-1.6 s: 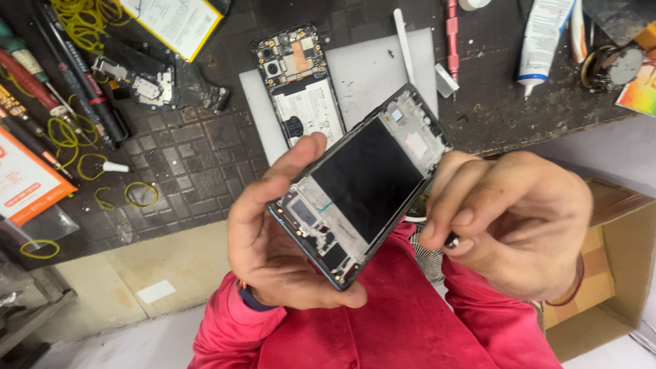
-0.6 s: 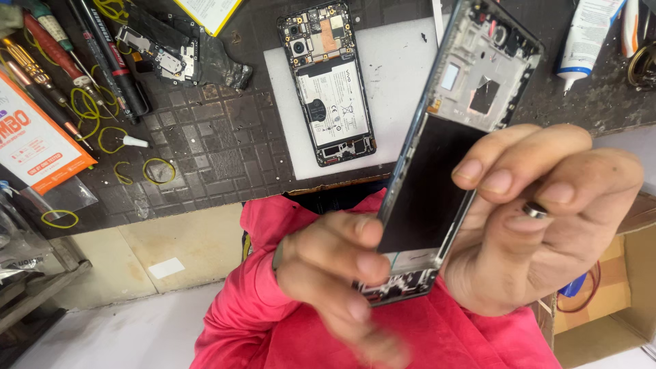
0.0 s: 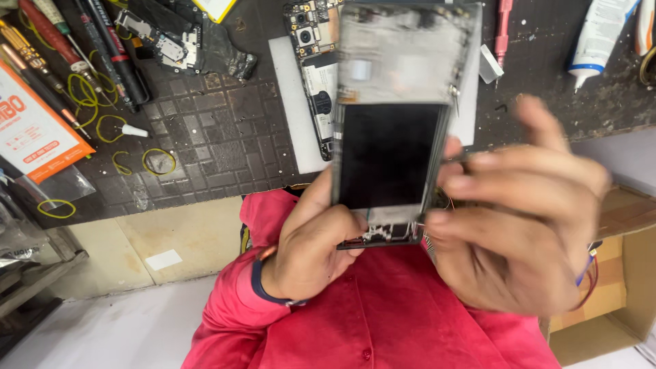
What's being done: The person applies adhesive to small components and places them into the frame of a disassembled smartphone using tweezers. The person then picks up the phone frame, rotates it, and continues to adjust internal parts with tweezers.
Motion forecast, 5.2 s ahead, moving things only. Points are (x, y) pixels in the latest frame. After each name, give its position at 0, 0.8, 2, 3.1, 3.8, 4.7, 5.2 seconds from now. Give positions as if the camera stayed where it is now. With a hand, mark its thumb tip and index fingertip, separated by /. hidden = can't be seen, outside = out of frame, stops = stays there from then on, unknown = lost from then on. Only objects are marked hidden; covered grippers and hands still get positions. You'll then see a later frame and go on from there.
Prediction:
phone frame with black panel: (395, 128) (336, 128) (301, 155) (270, 286) (270, 324) (284, 178) (303, 150)
small round metal component: (474, 216) (396, 214) hidden hidden hidden hidden hidden
left hand: (353, 230)/(395, 140) (359, 220)/(374, 115) (345, 261)/(375, 172) (400, 291)/(389, 258) (366, 312)/(391, 296) (380, 259)/(379, 236) (385, 243)/(378, 224)
right hand: (419, 208)/(448, 210) (386, 210)/(402, 218) (384, 252)/(383, 261) (395, 294)/(425, 265) (396, 307)/(432, 279) (413, 263)/(422, 234) (418, 243)/(422, 225)

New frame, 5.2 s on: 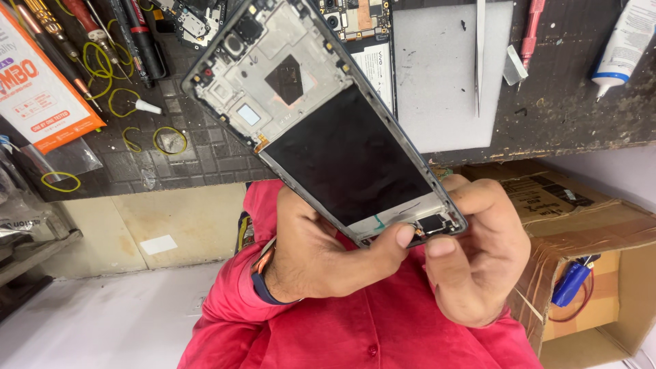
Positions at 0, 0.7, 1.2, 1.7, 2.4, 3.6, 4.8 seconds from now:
phone frame with black panel: (323, 133) (322, 140) (312, 136) (337, 117) (434, 79) (426, 46) (435, 45)
left hand: (404, 234)/(398, 213) (413, 230)/(402, 202) (411, 234)/(401, 204) (409, 215)/(404, 193) (410, 159)/(414, 132) (417, 167)/(401, 106) (428, 160)/(438, 108)
right hand: (437, 236)/(440, 218) (429, 214)/(449, 213) (431, 228)/(442, 215) (433, 216)/(444, 184) (459, 145)/(459, 133) (443, 152)/(440, 117) (486, 113)/(504, 93)

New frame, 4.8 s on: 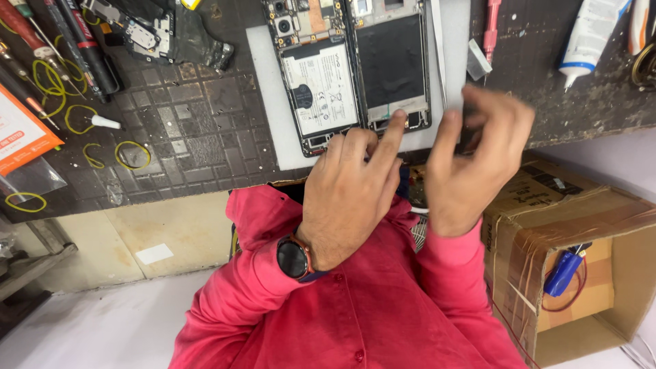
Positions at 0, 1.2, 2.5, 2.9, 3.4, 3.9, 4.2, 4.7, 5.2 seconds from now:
metal tweezers: (439, 46) (446, 57) (491, 115) (490, 110) (490, 111) (512, 111) (551, 93) (540, 41) (524, 35)
left hand: (395, 163)/(398, 111) (386, 154)/(411, 119) (385, 151)/(408, 120) (385, 150)/(408, 119) (385, 151)/(408, 119) (379, 164)/(388, 146) (312, 159)/(314, 143) (266, 146)/(262, 137) (138, 162)/(135, 158)
right hand: (450, 112)/(465, 92) (452, 95)/(460, 69) (458, 111)/(456, 113) (457, 109)/(456, 111) (459, 108)/(459, 110) (488, 111)/(486, 107) (559, 86)/(544, 96) (530, 50)/(537, 49) (517, 64)/(541, 45)

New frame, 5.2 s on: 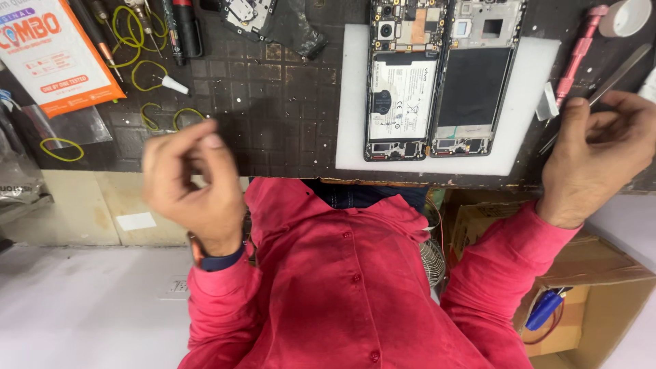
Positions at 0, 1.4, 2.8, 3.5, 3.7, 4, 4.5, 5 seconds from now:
phone frame with black panel: (475, 74) (475, 74) (475, 74) (475, 74) (475, 74) (485, 71) (597, 113) (559, 129)
opened phone with white battery: (403, 78) (403, 78) (403, 78) (403, 78) (403, 78) (403, 78) (416, 71) (387, 57)
metal tweezers: (598, 95) (609, 111) stops
left hand: (212, 131)/(213, 126) (297, 126)/(303, 120) (68, 213)/(60, 183) (66, 209)/(95, 190) (131, 234)/(150, 214) (372, 167)/(354, 153) (455, 129)/(391, 39) (411, 117)/(358, 38)
right hand: (576, 119)/(604, 107) (648, 132)/(645, 140) (576, 135)/(590, 128) (596, 130)/(605, 132) (518, 131)/(565, 121) (448, 135)/(526, 102) (582, 164)/(575, 155) (548, 178)/(551, 160)

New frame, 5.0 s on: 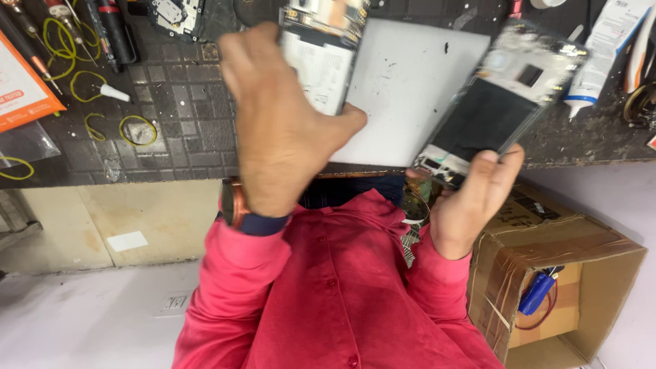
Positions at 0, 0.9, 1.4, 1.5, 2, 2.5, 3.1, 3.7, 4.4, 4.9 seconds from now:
phone frame with black panel: (498, 105) (464, 93) (443, 85) stops
opened phone with white battery: (318, 51) (216, 85) (237, 97) (228, 109) (283, 92) (336, 75) (342, 74) (340, 80) stops
tiny black square component: hidden hidden (329, 27) (318, 29) (413, 91) (483, 137) (469, 149) (480, 150) (474, 150) (449, 171)
left hand: (347, 108)/(275, 34) (266, 155)/(153, 92) (286, 151)/(183, 105) (280, 152)/(175, 110) (321, 152)/(234, 95) (364, 126)/(296, 59) (384, 117)/(295, 56) (354, 169)/(281, 108) (353, 167)/(297, 112) (354, 168)/(300, 124)
right hand: (493, 155)/(495, 137) (476, 141)/(496, 113) (343, 49)/(354, 31) (328, 34)/(335, 18) (420, 47)/(426, 44) (489, 139)/(494, 137) (471, 146)/(480, 140) (479, 149)/(482, 149) (481, 147)/(488, 150) (441, 162)/(453, 171)

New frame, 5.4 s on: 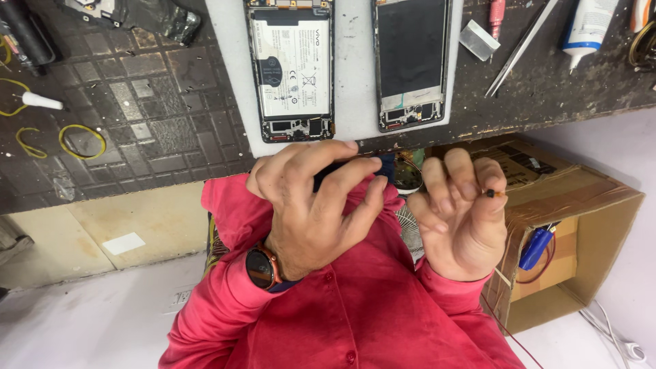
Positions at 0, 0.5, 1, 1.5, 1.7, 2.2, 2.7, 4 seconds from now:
metal tweezers: (524, 43) (524, 43) (524, 43) (524, 43) (524, 43) (524, 43) (524, 43) (528, 30)
tiny black square component: (490, 193) (518, 205) (453, 150) (417, 116) (417, 114) (416, 111) (412, 113) (420, 113)
left hand: (379, 175)/(370, 163) (381, 176)/(383, 173) (386, 157)/(389, 144) (390, 134)/(390, 114) (389, 132)/(388, 114) (396, 129)/(391, 116) (397, 129)/(392, 117) (406, 125)/(405, 111)
right hand: (502, 204)/(494, 200) (526, 213)/(514, 213) (448, 150)/(461, 151) (413, 120)/(428, 122) (412, 120)/(426, 121) (412, 117)/(423, 117) (414, 123)/(421, 110) (505, 66)/(529, 61)

